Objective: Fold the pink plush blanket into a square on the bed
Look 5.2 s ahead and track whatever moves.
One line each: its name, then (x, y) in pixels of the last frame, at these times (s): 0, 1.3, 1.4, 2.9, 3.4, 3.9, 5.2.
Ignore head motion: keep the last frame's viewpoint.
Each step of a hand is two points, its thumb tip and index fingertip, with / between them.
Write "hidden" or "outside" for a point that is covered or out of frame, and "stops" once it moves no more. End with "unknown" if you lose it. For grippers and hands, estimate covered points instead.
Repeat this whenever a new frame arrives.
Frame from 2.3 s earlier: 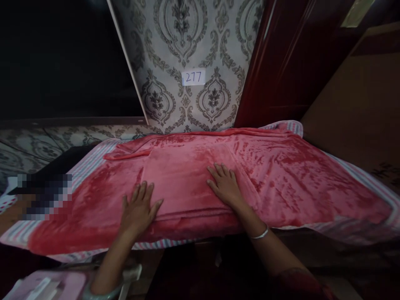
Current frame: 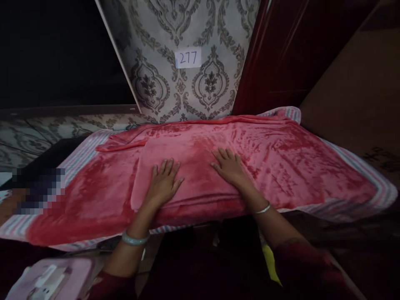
folded pink plush blanket: (188, 167) (191, 168) (191, 168) (196, 181) (196, 181) (196, 159) (192, 163)
left hand: (181, 178)/(179, 164) (142, 205)/(141, 186) (140, 204)/(140, 186) (160, 140)/(158, 145) (160, 141)/(156, 140) (134, 99)/(134, 97) (212, 197)/(216, 175)
right hand: (210, 160)/(211, 150) (243, 192)/(239, 173) (245, 192)/(239, 173) unknown

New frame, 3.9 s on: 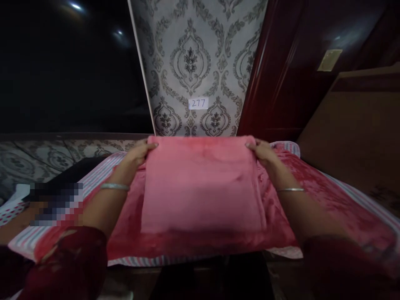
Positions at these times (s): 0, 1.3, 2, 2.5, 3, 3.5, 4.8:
left hand: (159, 132)/(158, 131) (217, 225)/(221, 201) (215, 229)/(221, 207) (216, 214)/(221, 205) (227, 183)/(227, 174) (193, 169)/(189, 164) (188, 193)/(189, 181)
right hand: (244, 140)/(241, 141) (211, 186)/(202, 179) (208, 167)/(206, 163) (228, 158)/(227, 151) (235, 168)/(233, 161) (231, 157)/(229, 151) (229, 160)/(230, 158)

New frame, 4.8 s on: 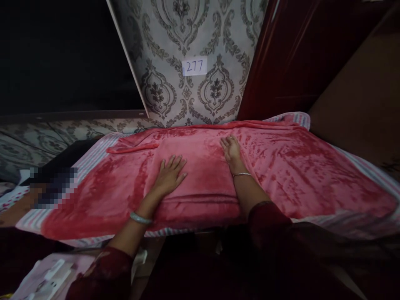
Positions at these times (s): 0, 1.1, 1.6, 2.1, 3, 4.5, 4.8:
right hand: (229, 137)/(230, 134) (247, 169)/(249, 159) (250, 172)/(251, 163) (254, 177)/(255, 170) (262, 188)/(263, 182) (216, 183)/(213, 170) (216, 184)/(214, 171)

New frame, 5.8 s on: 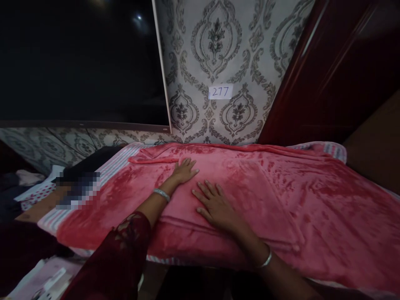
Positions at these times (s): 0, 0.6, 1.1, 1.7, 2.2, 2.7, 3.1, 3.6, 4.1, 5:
left hand: (198, 170)/(195, 161) (194, 169)/(190, 161) (199, 159)/(194, 154) (194, 160)/(193, 156) (222, 191)/(224, 182) (242, 236)/(249, 219) (240, 234)/(248, 219) (237, 233)/(245, 219) (260, 190)/(264, 182) (195, 160)/(190, 156)
right hand: (196, 209)/(192, 191) (197, 206)/(194, 189) (240, 162)/(241, 157) (242, 166)/(242, 161) (242, 165)/(242, 161) (223, 181)/(216, 170) (223, 165)/(220, 159) unknown

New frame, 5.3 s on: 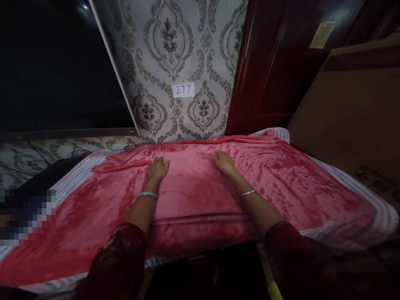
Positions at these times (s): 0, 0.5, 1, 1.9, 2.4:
left hand: (167, 161)/(163, 158) (167, 161)/(162, 157) (167, 161)/(163, 157) (194, 190)/(196, 177) (155, 217)/(155, 198)
right hand: (214, 157)/(213, 151) (210, 158)/(212, 156) (215, 164)/(216, 158) (214, 187)/(215, 175) (216, 189)/(216, 177)

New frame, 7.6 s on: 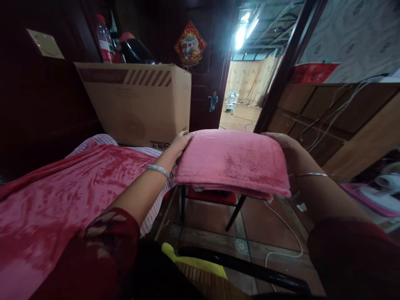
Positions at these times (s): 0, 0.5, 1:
folded pink plush blanket: (233, 162) (227, 172) (227, 172)
left hand: (196, 133)/(193, 132) (154, 166)/(153, 158) outside
right hand: (262, 134)/(260, 138) (195, 189)/(183, 185) (101, 229)/(90, 227)

